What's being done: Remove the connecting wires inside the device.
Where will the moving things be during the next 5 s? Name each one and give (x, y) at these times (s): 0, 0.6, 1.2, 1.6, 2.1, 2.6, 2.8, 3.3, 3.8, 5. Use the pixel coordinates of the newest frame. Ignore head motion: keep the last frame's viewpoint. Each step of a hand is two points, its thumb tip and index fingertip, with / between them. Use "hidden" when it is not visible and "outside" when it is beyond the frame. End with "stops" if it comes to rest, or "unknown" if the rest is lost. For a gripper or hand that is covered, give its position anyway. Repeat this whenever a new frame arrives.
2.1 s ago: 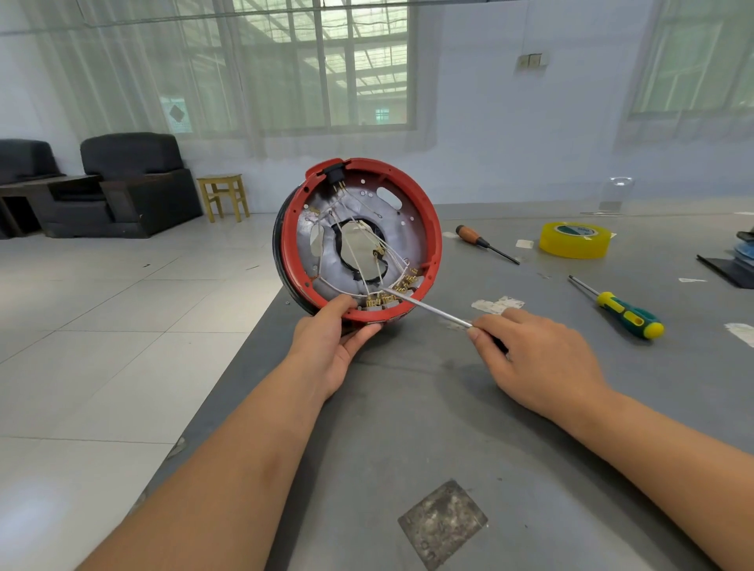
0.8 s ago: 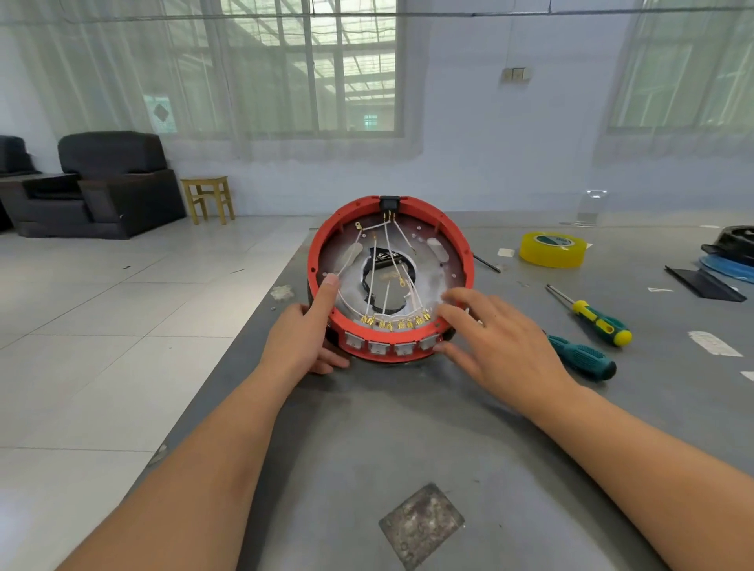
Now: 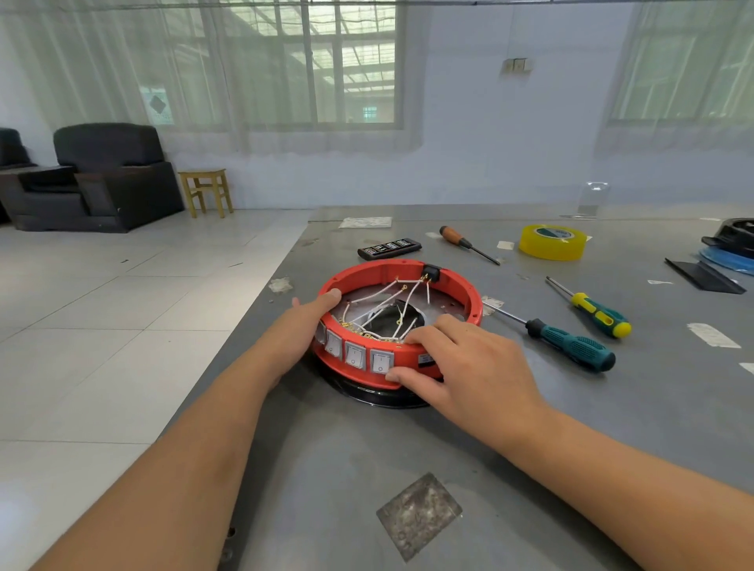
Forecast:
round red and black appliance base: (397, 333) (405, 340) (405, 341) (404, 339) (411, 338) (413, 337) (413, 337) (413, 337) (413, 337) (395, 315)
branched white wire with brass terminals: hidden (387, 318) (389, 323) (401, 293) (425, 281) (415, 261) (415, 261) (416, 258) (424, 260) (541, 259)
left hand: (348, 286)/(338, 298) (354, 303)/(383, 307) (352, 298)/(382, 306) (381, 280)/(393, 300) (414, 284)/(420, 293) (397, 284)/(403, 278) (392, 283)/(398, 280) (385, 283)/(396, 284) (387, 281)/(399, 282) (432, 325)/(413, 327)
right hand: (392, 369)/(410, 344) (401, 335)/(393, 337) (402, 326)/(398, 323) (415, 285)/(407, 280) (427, 260)/(424, 257) (430, 266)/(415, 247) (420, 268)/(409, 277) (418, 266)/(413, 266) (418, 264)/(420, 266) (543, 270)/(544, 265)

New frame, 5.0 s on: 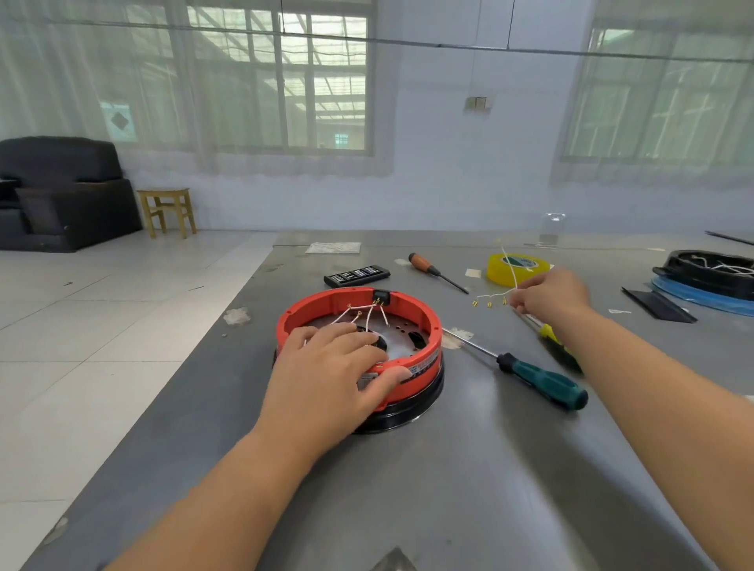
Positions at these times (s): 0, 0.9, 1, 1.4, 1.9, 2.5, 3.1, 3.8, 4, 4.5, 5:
round red and black appliance base: (360, 353) (356, 342) (356, 342) (355, 342) (353, 343) (350, 341) (351, 276) (336, 273) (344, 275) (341, 277) (334, 279)
branched white wire with brass terminals: (510, 290) (491, 291) (492, 292) (498, 288) (500, 298) stops
left hand: (400, 365)/(380, 366) (395, 345)/(379, 350) (394, 348)/(379, 349) (394, 348)/(377, 351) (386, 345)/(376, 341) (309, 329)/(287, 339) (319, 331)/(284, 280) (328, 355)/(328, 344) (333, 347)/(331, 339) (346, 357)/(347, 351) (344, 367)/(358, 371)
right hand: (512, 301)/(513, 296) (452, 310)/(463, 308) (448, 310)/(465, 312) (446, 301)/(472, 293) (419, 276)/(422, 275) (412, 317)/(406, 351) (399, 317)/(417, 279) (402, 315)/(410, 273) (408, 313)/(417, 275) (406, 312)/(412, 280) (398, 319)/(408, 284)

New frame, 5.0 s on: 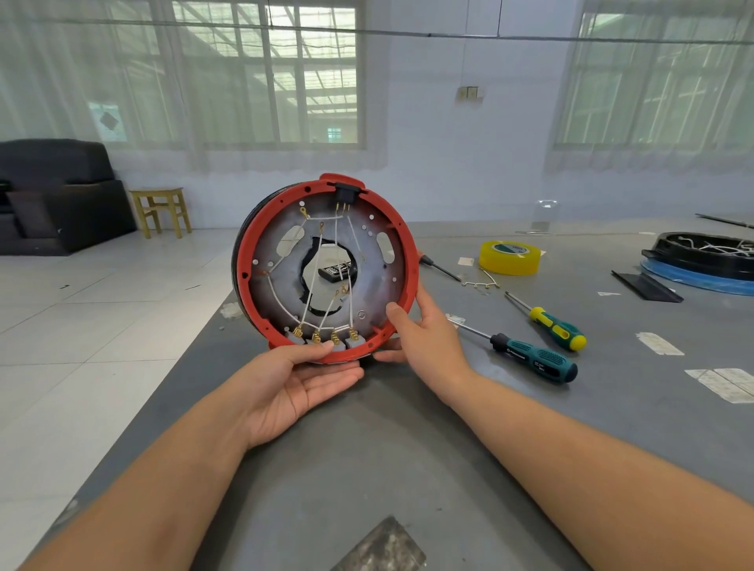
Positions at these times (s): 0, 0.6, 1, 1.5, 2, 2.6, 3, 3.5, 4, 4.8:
round red and black appliance base: (325, 268) (304, 267) (300, 265) (298, 263) (293, 263) (305, 266) (308, 266) (314, 265) (308, 265) (303, 266)
teal-handled screwdriver: (505, 345) (485, 336) (448, 334) (432, 303) (440, 282) (426, 280) (423, 281) (406, 281) (409, 304) (414, 315)
left hand: (337, 352)/(351, 357) (320, 352)/(331, 351) (317, 348)/(329, 349) (313, 337)/(327, 343) (313, 339)/(324, 341) (319, 353)/(323, 346) (320, 353)/(315, 341) (326, 356)/(295, 330) (323, 358)/(297, 332) (317, 356)/(300, 340)
right hand: (389, 305)/(399, 271) (489, 350)/(506, 341) (461, 339)/(457, 329) (442, 292)/(457, 278) (484, 226)/(497, 216) (447, 251)/(478, 222) (441, 255)/(472, 224) (418, 258)/(444, 224) (425, 295)/(455, 262) (431, 312)/(468, 277)

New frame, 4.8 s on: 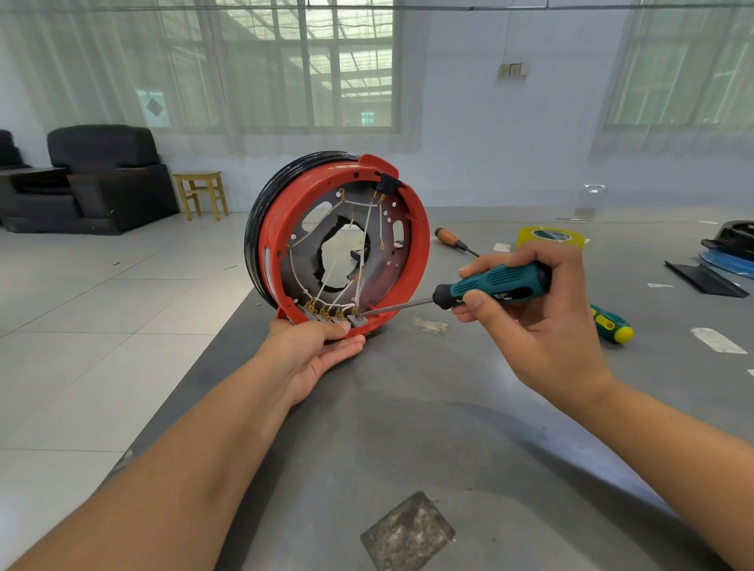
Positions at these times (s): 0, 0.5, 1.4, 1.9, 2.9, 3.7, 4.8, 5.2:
round red and black appliance base: (337, 245) (322, 243) (324, 243) (336, 246) (348, 245) (355, 246) (332, 240) (331, 240)
teal-handled screwdriver: (451, 294) (448, 296) (449, 294) (451, 296) (436, 279) (435, 273) (424, 286) (426, 296)
left hand: (349, 334)/(332, 318) (342, 330)/(339, 324) (340, 321)/(339, 323) (340, 339)/(344, 334) (348, 342)/(330, 319) (351, 345)/(321, 306) (342, 334)/(311, 309) (342, 334)/(311, 309)
right hand: (470, 292)/(512, 256) (474, 294)/(510, 263) (477, 291)/(513, 263) (481, 287)/(515, 256) (453, 258)/(490, 222) (454, 242)/(488, 211) (441, 275)/(475, 244) (449, 287)/(488, 249)

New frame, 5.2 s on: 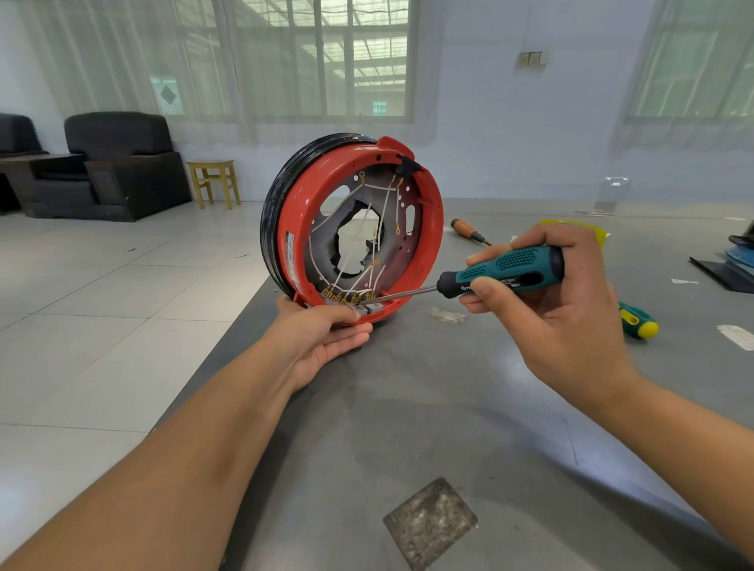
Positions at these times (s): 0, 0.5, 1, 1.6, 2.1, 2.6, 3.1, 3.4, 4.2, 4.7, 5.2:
round red and black appliance base: (351, 227) (357, 229) (345, 231) (338, 229) (313, 224) (313, 229) (315, 228) (330, 228) (350, 230) stops
teal-handled screwdriver: (456, 283) (467, 279) (469, 284) (474, 311) (462, 316) (458, 316) (488, 327) (467, 343) (467, 357) stops
left hand: (360, 322)/(329, 296) (362, 326)/(328, 295) (356, 325)/(347, 311) (350, 323)/(356, 319) (339, 313)/(347, 309) (340, 311)/(348, 307) (342, 311)/(346, 308) (346, 314)/(352, 311) (356, 322)/(361, 318) stops
right hand: (480, 274)/(522, 235) (491, 262)/(542, 234) (498, 273)/(538, 253) (512, 321)/(515, 303) (500, 340)/(505, 321) (498, 338)/(502, 320) (537, 334)/(535, 316) (506, 360)/(500, 333) (389, 295)/(390, 290) (365, 285)/(363, 283) (374, 273)/(372, 274)

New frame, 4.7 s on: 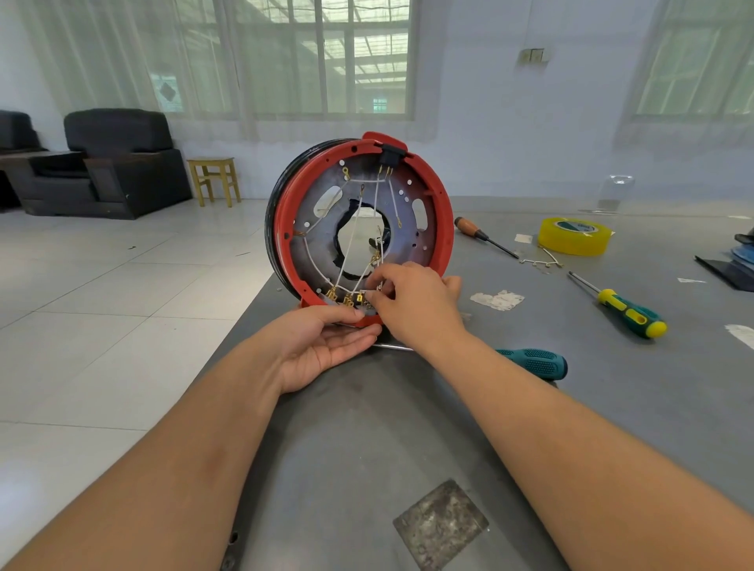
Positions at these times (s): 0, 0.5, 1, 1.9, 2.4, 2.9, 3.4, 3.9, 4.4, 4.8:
round red and black appliance base: (359, 230) (356, 228) (366, 228) (370, 226) (371, 226) (370, 225) (373, 222) (370, 224) (369, 229) (368, 231)
short white wire with brass terminals: (369, 280) (374, 269) (521, 293) (532, 275) (526, 260) (531, 261) (537, 264) stops
left hand: (362, 324)/(370, 318) (364, 321)/(371, 317) (382, 307)/(386, 308) (388, 305)/(381, 300) (389, 305)/(379, 300) (388, 307)/(384, 304) (385, 307)/(394, 309) (385, 307)/(395, 312) (363, 297)/(385, 314) (358, 308)/(376, 314)
right hand: (370, 284)/(368, 282) (380, 272)/(378, 273) (525, 288)/(523, 290) (505, 292)/(510, 277) (505, 275)/(526, 277) (508, 262)/(507, 258) (433, 248)/(432, 250) (444, 260)/(439, 234) (436, 260)/(433, 240) (443, 264)/(441, 264)

